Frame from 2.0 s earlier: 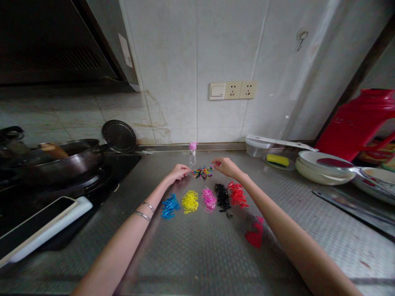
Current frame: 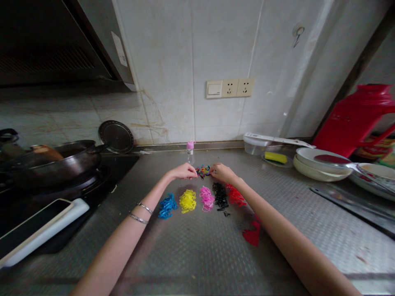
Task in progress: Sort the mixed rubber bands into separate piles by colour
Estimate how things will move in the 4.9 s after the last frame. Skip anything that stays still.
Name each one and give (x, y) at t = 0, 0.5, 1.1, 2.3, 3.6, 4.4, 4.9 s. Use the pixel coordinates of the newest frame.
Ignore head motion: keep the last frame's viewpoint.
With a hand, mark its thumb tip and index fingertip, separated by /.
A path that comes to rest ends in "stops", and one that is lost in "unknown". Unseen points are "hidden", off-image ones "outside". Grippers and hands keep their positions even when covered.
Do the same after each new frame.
right hand: (213, 173)/(210, 174) (213, 172)/(211, 173) (212, 174)/(210, 176) (219, 173)/(217, 176) (214, 172)/(213, 173) (175, 198)/(173, 199) (197, 172)/(195, 173)

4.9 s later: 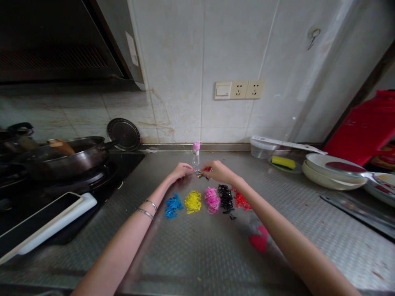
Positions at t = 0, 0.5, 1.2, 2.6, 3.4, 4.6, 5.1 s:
blue rubber band: hidden hidden hidden (178, 188) (171, 197) hidden hidden
left hand: (194, 170)/(193, 170) (197, 174)/(200, 171) (195, 173)/(196, 173) (177, 186)/(177, 187) (170, 199)/(171, 199) (200, 177)/(200, 178) (201, 177)/(200, 178)
right hand: (204, 173)/(201, 173) (220, 173)/(218, 174) (220, 173)/(218, 174) (217, 176)/(212, 175) (217, 176)/(212, 175) (229, 185)/(222, 185) (231, 185)/(224, 184)

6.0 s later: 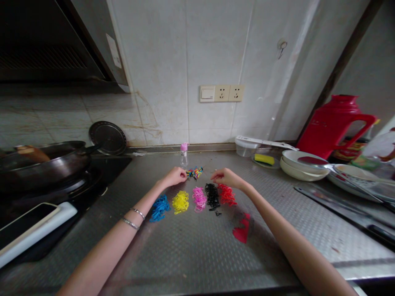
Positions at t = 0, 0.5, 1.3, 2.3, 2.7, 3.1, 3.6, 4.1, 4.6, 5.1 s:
yellow rubber band: hidden hidden hidden hidden hidden (184, 176) (185, 187) (181, 192) hidden hidden
black rubber band: hidden hidden hidden hidden hidden hidden hidden (201, 172) (210, 182) (208, 179)
left hand: (186, 178)/(187, 180) (185, 178)/(187, 179) (209, 188)/(212, 189) (187, 180)/(187, 180) (185, 179)/(187, 179) (184, 178)/(185, 179) (183, 188)/(183, 189) (181, 192)/(181, 193) (182, 178)/(182, 179) (184, 176)/(181, 176)
right hand: (216, 181)/(211, 181) (217, 181)/(212, 181) (220, 177)/(216, 177) (208, 176)/(202, 177) (198, 180)/(197, 179) (197, 180)/(197, 180) (199, 179)/(197, 179) (203, 173)/(202, 174) (215, 181)/(213, 183) (213, 175)/(211, 177)

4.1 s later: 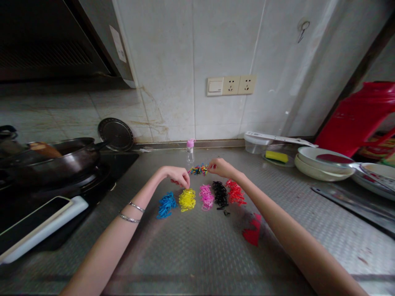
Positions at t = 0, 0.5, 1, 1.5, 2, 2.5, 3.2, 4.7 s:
black rubber band: (208, 169) (218, 179) (216, 177) (216, 177) (216, 177) (216, 179) hidden hidden
pink rubber band: hidden hidden (189, 172) (188, 173) (203, 176) (211, 186) hidden hidden
left hand: (188, 189)/(188, 190) (188, 175)/(189, 176) (190, 173)/(188, 173) (190, 172)/(187, 173) (203, 177)/(202, 178) (211, 187)/(209, 187) (197, 181)/(198, 182) (182, 167)/(182, 172)
right hand: (211, 171)/(209, 171) (223, 179)/(220, 180) (221, 172)/(218, 175) (222, 172)/(218, 174) (219, 174)/(214, 174) (219, 176)/(213, 177) (218, 175)/(213, 177) (211, 165)/(209, 159)

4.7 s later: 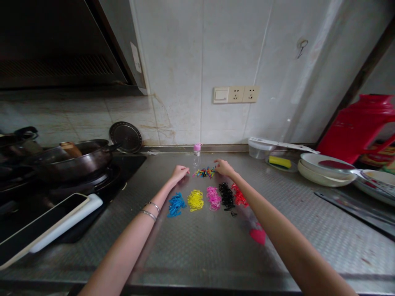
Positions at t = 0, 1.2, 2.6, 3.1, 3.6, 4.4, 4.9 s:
left hand: (189, 169)/(189, 174) (194, 175)/(194, 176) (210, 183)/(209, 185) (200, 180)/(198, 180) (194, 184)/(195, 185) (189, 180)/(190, 184) (180, 172)/(181, 174)
right hand: (217, 168)/(214, 163) (232, 180)/(227, 179) (232, 178)/(228, 178) (231, 179)/(226, 179) (220, 173)/(216, 172) (215, 174)/(214, 174) (214, 173)/(215, 175)

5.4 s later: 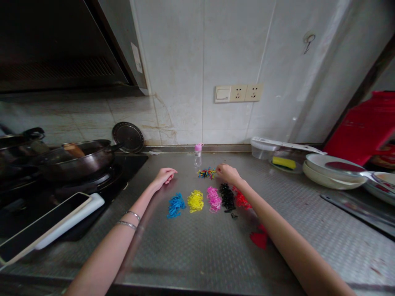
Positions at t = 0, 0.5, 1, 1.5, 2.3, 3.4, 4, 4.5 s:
yellow rubber band: (216, 172) (216, 166) (199, 180) (197, 182) hidden hidden hidden hidden
left hand: (177, 172)/(178, 173) (177, 172)/(178, 174) (188, 174)/(189, 175) (197, 184)/(198, 184) (192, 181)/(190, 184) (201, 178)/(200, 176) (203, 176)/(201, 178) unknown
right hand: (217, 170)/(217, 172) (221, 164)/(220, 166) (205, 177)/(204, 180) (204, 180)/(203, 184) (203, 178)/(207, 183) (237, 174)/(237, 177) stops

